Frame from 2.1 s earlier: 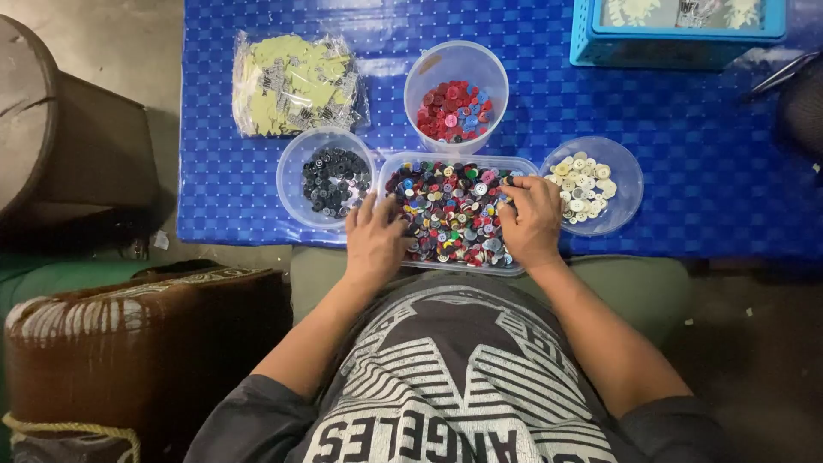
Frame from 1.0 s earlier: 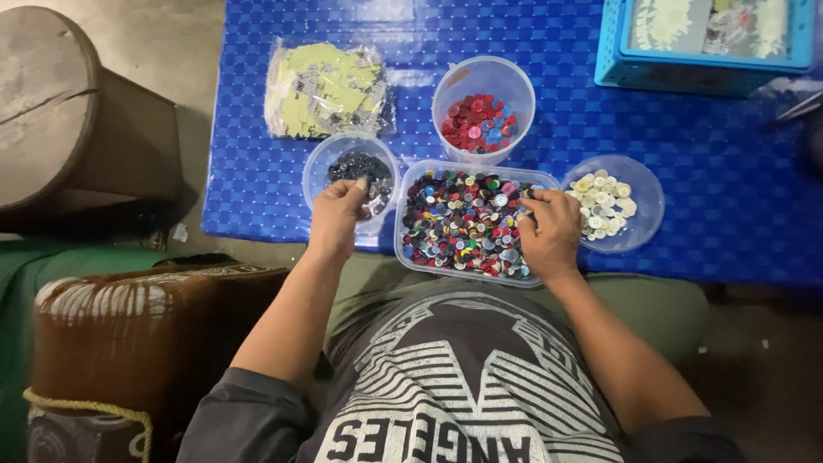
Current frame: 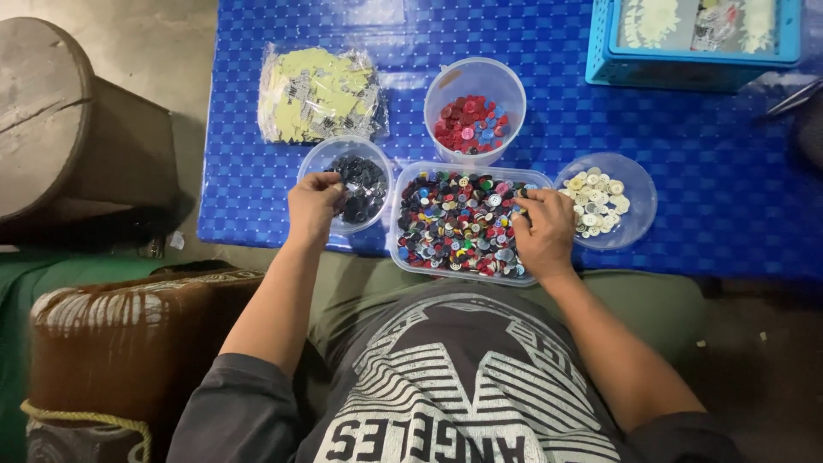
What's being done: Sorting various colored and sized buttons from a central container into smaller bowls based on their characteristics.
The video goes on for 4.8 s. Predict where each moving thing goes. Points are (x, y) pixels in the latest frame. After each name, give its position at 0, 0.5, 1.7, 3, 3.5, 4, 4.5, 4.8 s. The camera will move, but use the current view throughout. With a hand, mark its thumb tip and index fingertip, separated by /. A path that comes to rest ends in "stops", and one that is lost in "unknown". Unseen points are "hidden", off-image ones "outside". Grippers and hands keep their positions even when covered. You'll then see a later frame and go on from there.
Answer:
left hand: (341, 186)/(338, 179) (336, 182)/(336, 182) (460, 218)/(449, 195) (444, 196)/(432, 199) (453, 190)/(441, 202) (455, 192)/(450, 202) (466, 184)/(471, 198) (483, 176)/(488, 191)
right hand: (515, 213)/(517, 203) (517, 213)/(518, 204) (484, 213)/(494, 194) (507, 207)/(517, 212) (503, 207)/(507, 211) (517, 204)/(510, 212) (514, 201)/(506, 200) (499, 192)/(486, 189)

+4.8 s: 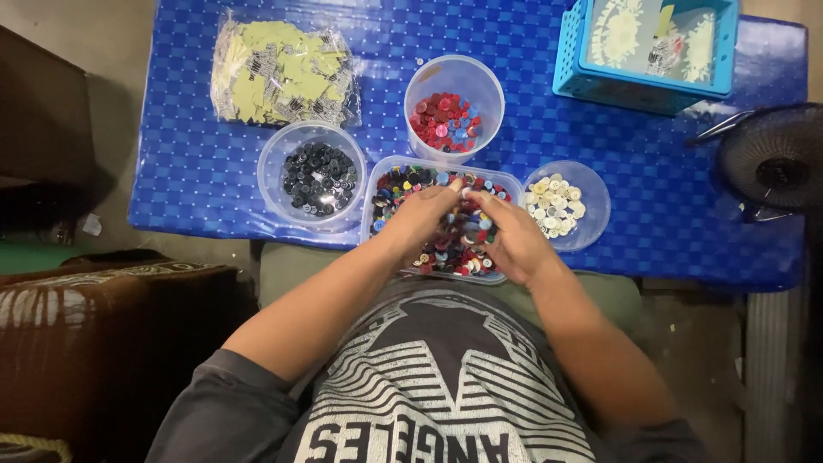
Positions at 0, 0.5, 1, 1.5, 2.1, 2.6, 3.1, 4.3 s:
handful of mixed buttons: (459, 219) (446, 234) hidden hidden hidden hidden hidden hidden
left hand: (471, 181)/(468, 195) (430, 181)/(425, 188) (442, 238)/(436, 252) (413, 227)/(413, 219) (415, 229)/(412, 215) (417, 227)/(413, 212) (407, 216)/(407, 205) (407, 221)/(407, 206)
right hand: (479, 196)/(465, 192) (507, 196)/(478, 192) (467, 247)/(456, 242) (467, 244)/(468, 236) (579, 219)/(582, 208) (462, 238)/(469, 230) (465, 233)/(470, 232) (574, 226)/(579, 217)

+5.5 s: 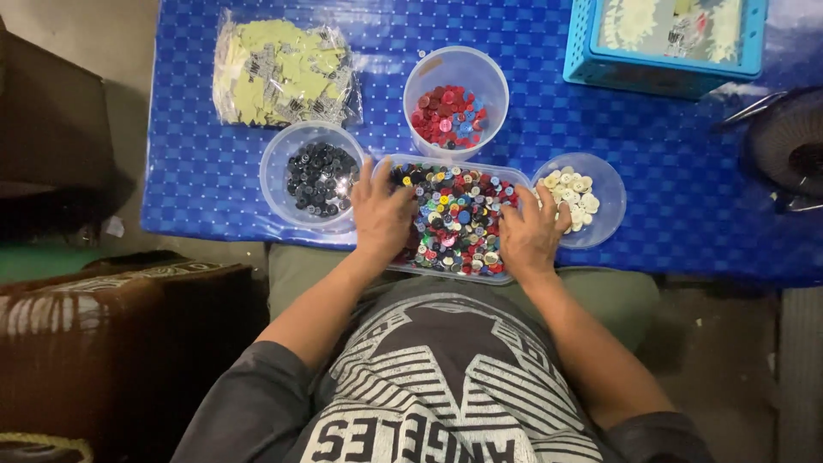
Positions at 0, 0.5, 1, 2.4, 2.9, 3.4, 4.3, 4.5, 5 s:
small red button: hidden hidden hidden hidden hidden (514, 204) (500, 87) (499, 95) hidden
left hand: (412, 198)/(410, 196) (420, 197)/(413, 200) (415, 204)/(417, 192) (401, 207)/(399, 197) (411, 219)/(410, 208) (413, 220)/(410, 209) (414, 221)/(412, 211) (414, 221)/(411, 211) (420, 224)/(413, 210)
right hand: (502, 217)/(504, 210) (505, 216)/(505, 211) (505, 215)/(506, 211) (496, 228)/(502, 221) (486, 226)/(503, 228) (506, 208)/(513, 219) (490, 92)/(498, 103) (493, 101)/(496, 98) (459, 87)/(463, 97)

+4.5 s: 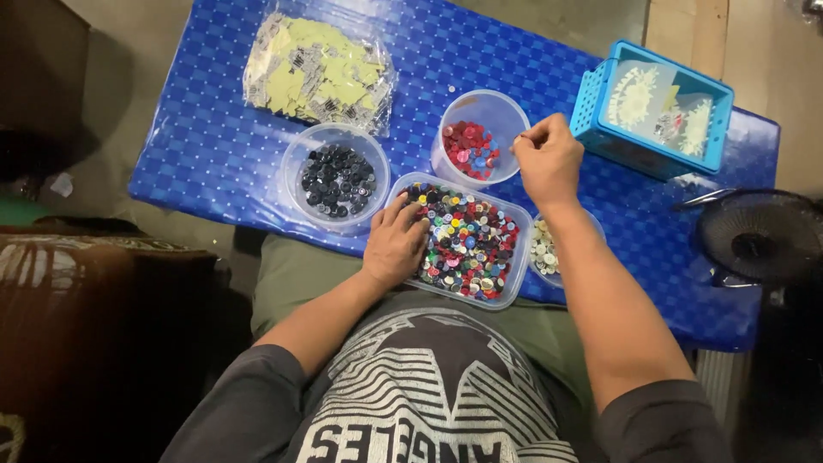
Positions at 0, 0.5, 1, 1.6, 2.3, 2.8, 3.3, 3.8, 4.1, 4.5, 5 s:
small red button: (519, 138) hidden hidden (314, 196) stops
left hand: (426, 235)/(427, 225) (431, 239)/(429, 224) (434, 241)/(432, 222) (430, 237)/(431, 221) (415, 220)/(416, 218) (412, 235)/(407, 226) (415, 216)/(413, 223) (424, 216)/(420, 214) (472, 180)/(470, 174) (402, 147)/(398, 140) (414, 218)/(418, 215)
right hand: (525, 142)/(529, 140) (506, 122)/(506, 132) (482, 165)/(481, 160) (471, 237)/(477, 244) (515, 211)/(513, 210) (500, 243)/(503, 237) (501, 244)/(504, 238) (500, 245)/(503, 239) (500, 244)/(503, 239) (501, 242)/(504, 239) (475, 255)/(481, 250)

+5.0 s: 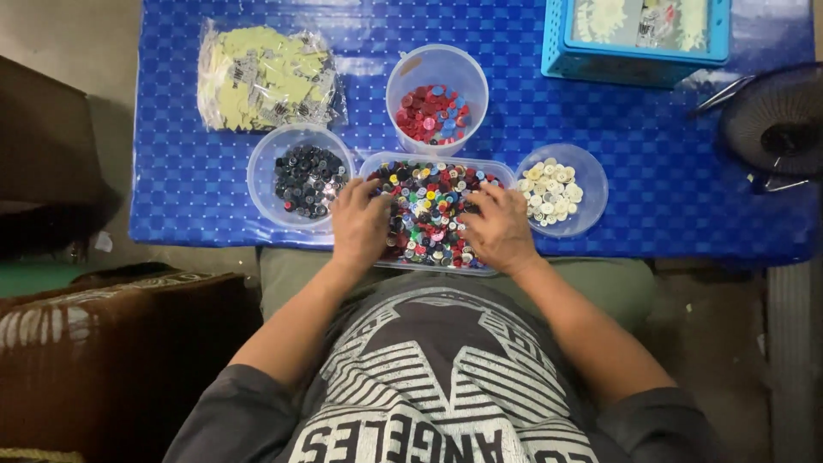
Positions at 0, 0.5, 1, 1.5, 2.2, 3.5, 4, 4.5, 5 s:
left hand: (387, 204)/(390, 199) (391, 208)/(392, 200) (396, 211)/(395, 203) (390, 211)/(390, 200) (391, 201)/(382, 202) (292, 186)/(291, 180) (272, 186)/(270, 179) (338, 227)/(338, 228) (285, 209)/(287, 209)
right hand: (456, 226)/(465, 219) (447, 225)/(461, 222) (554, 195)/(555, 190) (444, 219)/(451, 220) (475, 218)/(479, 218) (574, 195)/(575, 194) (535, 176)/(528, 184) (392, 174)/(386, 166) (476, 215)/(475, 211)

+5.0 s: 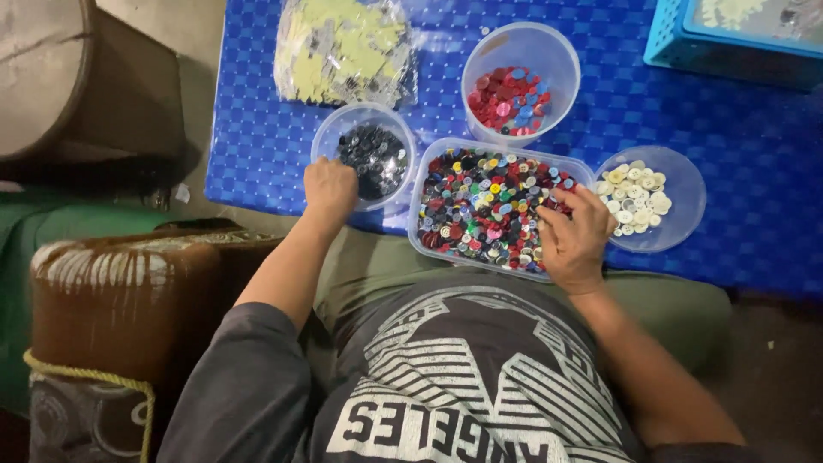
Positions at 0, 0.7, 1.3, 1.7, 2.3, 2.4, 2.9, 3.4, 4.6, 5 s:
left hand: (343, 185)/(345, 186) (353, 157)/(347, 157) (454, 110)/(461, 91) (449, 195)/(457, 187) (484, 215)/(474, 210) (481, 210)/(471, 205) (455, 200)/(451, 201) (383, 167)/(381, 170) (421, 191)/(418, 179) (432, 189)/(428, 174)
right hand: (541, 217)/(539, 213) (540, 220)/(538, 215) (534, 219)/(536, 211) (533, 219)/(534, 214) (547, 215)/(550, 207) (549, 216)/(552, 211) (534, 226)/(531, 226) (529, 227)/(530, 226) (474, 204)/(486, 209) (473, 215)/(487, 212)

